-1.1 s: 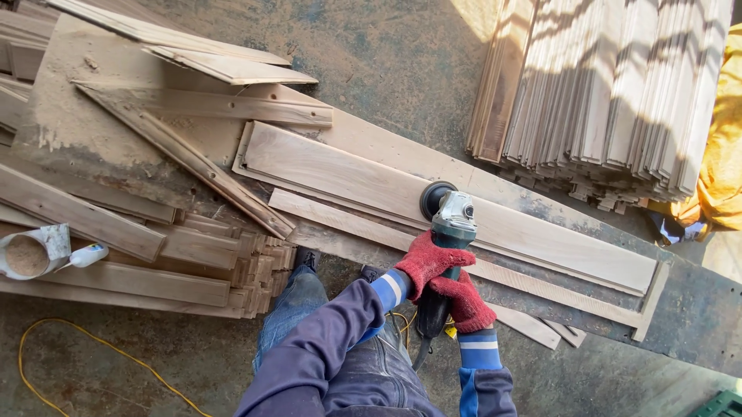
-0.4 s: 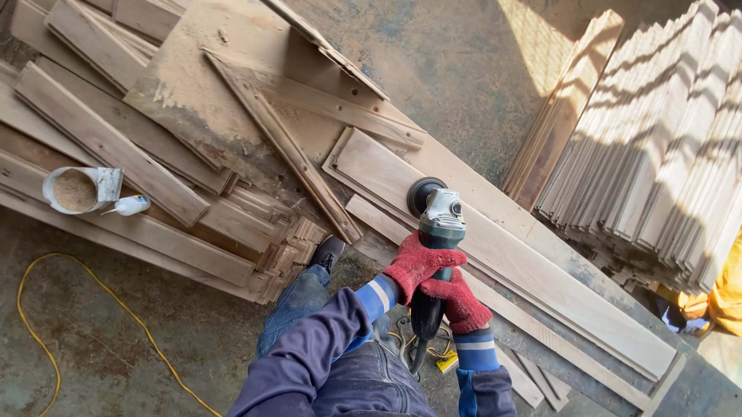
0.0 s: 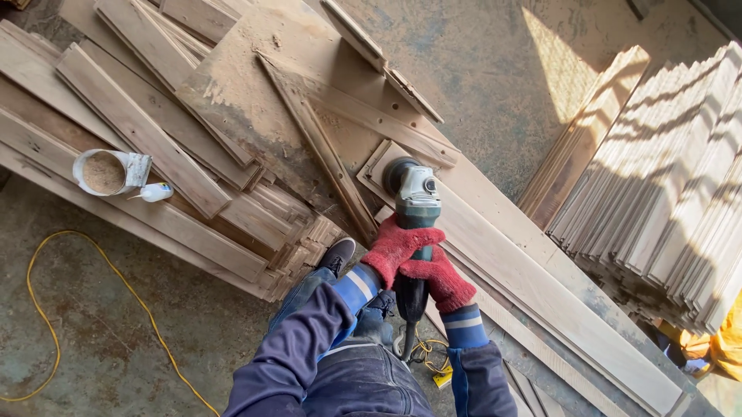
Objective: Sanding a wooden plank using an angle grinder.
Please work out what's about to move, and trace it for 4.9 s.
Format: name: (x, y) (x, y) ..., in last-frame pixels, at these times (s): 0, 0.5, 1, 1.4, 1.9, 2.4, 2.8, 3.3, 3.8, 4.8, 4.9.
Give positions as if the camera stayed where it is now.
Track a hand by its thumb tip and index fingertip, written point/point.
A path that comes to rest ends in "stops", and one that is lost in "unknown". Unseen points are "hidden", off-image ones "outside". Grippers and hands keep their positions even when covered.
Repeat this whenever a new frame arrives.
angle grinder with teal body and silver head: (415, 229) (441, 238) (539, 314) (526, 302) (455, 248) (410, 214) (466, 257) (537, 327) (495, 293) (424, 235) (449, 257)
left hand: (440, 233)/(424, 219) (463, 245)/(449, 230) (570, 339)/(549, 322) (555, 324)/(539, 310) (473, 256)/(461, 238) (434, 215)/(421, 202) (490, 267)/(473, 247) (554, 346)/(538, 321) (516, 307)/(500, 285) (447, 245)/(434, 232) (474, 267)/(459, 250)
right hand: (387, 268)/(392, 245) (412, 281)/(416, 262) (518, 345)/(512, 327) (507, 333)/(500, 314) (432, 285)/(439, 268) (384, 251)/(392, 233) (440, 290)/(444, 272) (511, 347)/(517, 342) (472, 326)/(479, 313) (399, 278)/(403, 257) (422, 294)/(426, 275)

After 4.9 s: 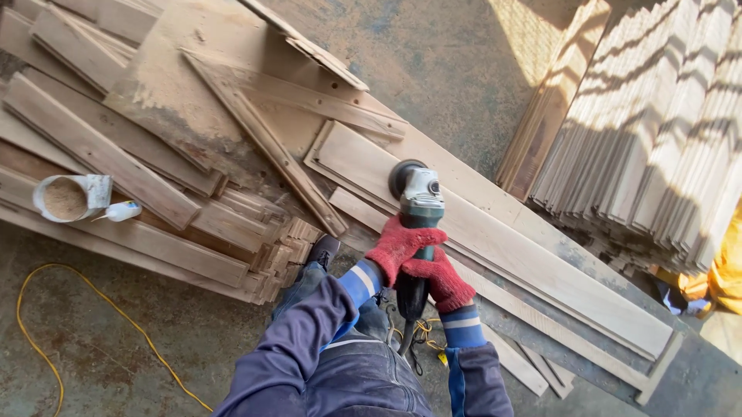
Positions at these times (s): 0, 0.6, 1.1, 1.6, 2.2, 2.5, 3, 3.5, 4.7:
angle grinder with teal body and silver head: (419, 229) (517, 302) (479, 276) (398, 227) (412, 226) (465, 261) (399, 227) (505, 282) (426, 234)
left hand: (445, 235)/(431, 221) (538, 319)/(522, 296) (499, 290)/(483, 269) (423, 232)/(410, 220) (432, 223)/(414, 216) (484, 267)/(462, 251) (417, 226)/(397, 217) (521, 296)/(513, 284) (447, 235)/(426, 222)
right hand: (393, 269)/(399, 251) (494, 328)/(500, 320) (458, 309)/(467, 295) (375, 268)/(382, 248) (399, 262)/(402, 245) (445, 294)/(449, 283) (396, 268)/(397, 251) (480, 305)/(485, 295) (410, 272)/(410, 253)

